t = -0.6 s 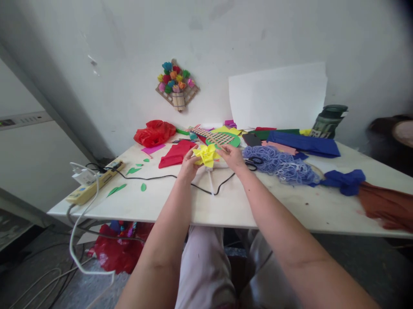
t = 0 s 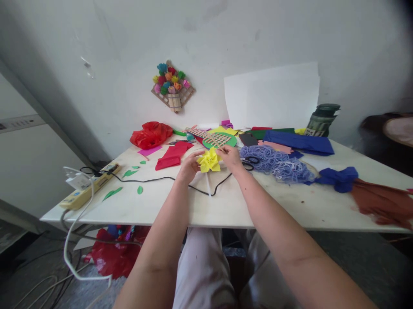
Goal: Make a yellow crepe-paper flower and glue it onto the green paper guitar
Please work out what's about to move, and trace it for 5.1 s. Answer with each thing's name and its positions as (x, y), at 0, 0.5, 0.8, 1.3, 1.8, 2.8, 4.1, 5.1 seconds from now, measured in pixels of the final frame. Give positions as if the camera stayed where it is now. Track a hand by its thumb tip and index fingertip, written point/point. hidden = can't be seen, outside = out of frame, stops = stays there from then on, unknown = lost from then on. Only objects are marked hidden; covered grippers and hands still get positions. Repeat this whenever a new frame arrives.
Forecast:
yellow crepe-paper flower: (208, 160) (207, 166) (207, 166) (208, 167) (208, 169) (206, 171) stops
thin wooden stick: (212, 152) (210, 154) (211, 153) (210, 154) (210, 154) (201, 157) stops
left hand: (200, 158)/(205, 152) (204, 158)/(205, 156) (202, 160)/(202, 154) (205, 159)/(203, 156) (207, 160)/(207, 159) (204, 161)/(206, 159) (202, 160)/(201, 163) (203, 161)/(202, 163)
right hand: (215, 151)/(218, 154) (211, 156)/(214, 158) (210, 155)/(212, 157) (209, 155)/(212, 158) (208, 156)/(211, 158) (208, 158)/(204, 154) (209, 160)/(202, 158) (206, 159)/(204, 160)

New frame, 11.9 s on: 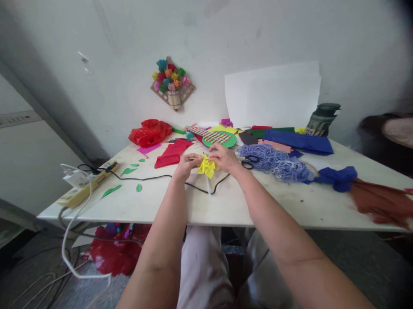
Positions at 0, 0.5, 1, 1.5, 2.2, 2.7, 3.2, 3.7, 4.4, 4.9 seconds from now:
yellow crepe-paper flower: (207, 167) (207, 164) (206, 164) (206, 163) (205, 164) (204, 161) (201, 158) (198, 156) stops
thin wooden stick: (208, 155) (210, 155) (211, 155) (211, 154) (212, 155) (212, 155) (214, 154) (214, 154) (222, 151) (216, 155)
left hand: (204, 159)/(201, 159) (202, 157)/(201, 159) (201, 160)/(199, 158) (201, 159)/(201, 155) (204, 156)/(203, 158) (201, 154)/(200, 157) (196, 151)/(196, 155) (192, 150)/(192, 152) stops
right hand: (210, 158)/(207, 160) (210, 155)/(207, 157) (210, 155)/(207, 158) (210, 155)/(207, 157) (208, 156)/(205, 156) (210, 156)/(208, 155) (212, 155)/(210, 157) (216, 154)/(215, 155) (231, 154)/(229, 154) (224, 159)/(221, 155)

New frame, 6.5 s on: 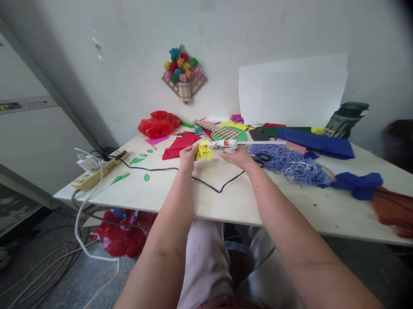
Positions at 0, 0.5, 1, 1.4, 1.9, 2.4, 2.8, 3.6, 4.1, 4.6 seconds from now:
yellow crepe-paper flower: (205, 151) (204, 151) (204, 152) (204, 152) (204, 152) (194, 146) (197, 145) (205, 148) (208, 151) (208, 152)
thin wooden stick: hidden hidden hidden hidden (228, 160) (228, 160) (233, 164) (243, 170) (229, 144) (221, 148)
white hot glue gun: (225, 146) (223, 147) (223, 147) (224, 146) (225, 145) (232, 139) (219, 151) (223, 159) stops
left hand: (200, 143)/(199, 147) (201, 143)/(200, 147) (201, 143)/(199, 148) (200, 143)/(199, 147) (200, 144)/(198, 147) (188, 140)/(187, 144) (190, 140)/(189, 142) (198, 143)/(198, 145) (200, 145)/(200, 147) (201, 145)/(200, 148)
right hand: (220, 154)/(222, 151) (221, 154)/(223, 151) (222, 153)/(223, 150) (221, 153)/(223, 150) (220, 153)/(222, 151) (227, 148)/(232, 145) (225, 159)/(219, 152) (233, 165)/(232, 165) (236, 145)/(234, 147) (228, 147)/(228, 149)

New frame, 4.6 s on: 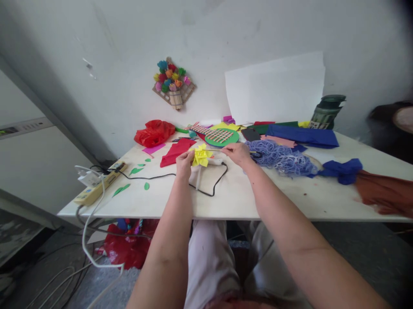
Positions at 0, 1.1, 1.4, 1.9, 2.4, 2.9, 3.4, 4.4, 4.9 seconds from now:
yellow crepe-paper flower: (202, 155) (204, 158) (204, 158) (202, 154) (209, 155) (210, 157) (213, 158) (214, 160) (213, 162)
left hand: (195, 150)/(195, 152) (199, 153)/(199, 154) (199, 153)/(199, 154) (195, 151)/(194, 151) (202, 154)/(201, 150) (203, 157)/(204, 147) (203, 158)/(205, 146) (208, 157)/(208, 156) (207, 154)/(207, 157)

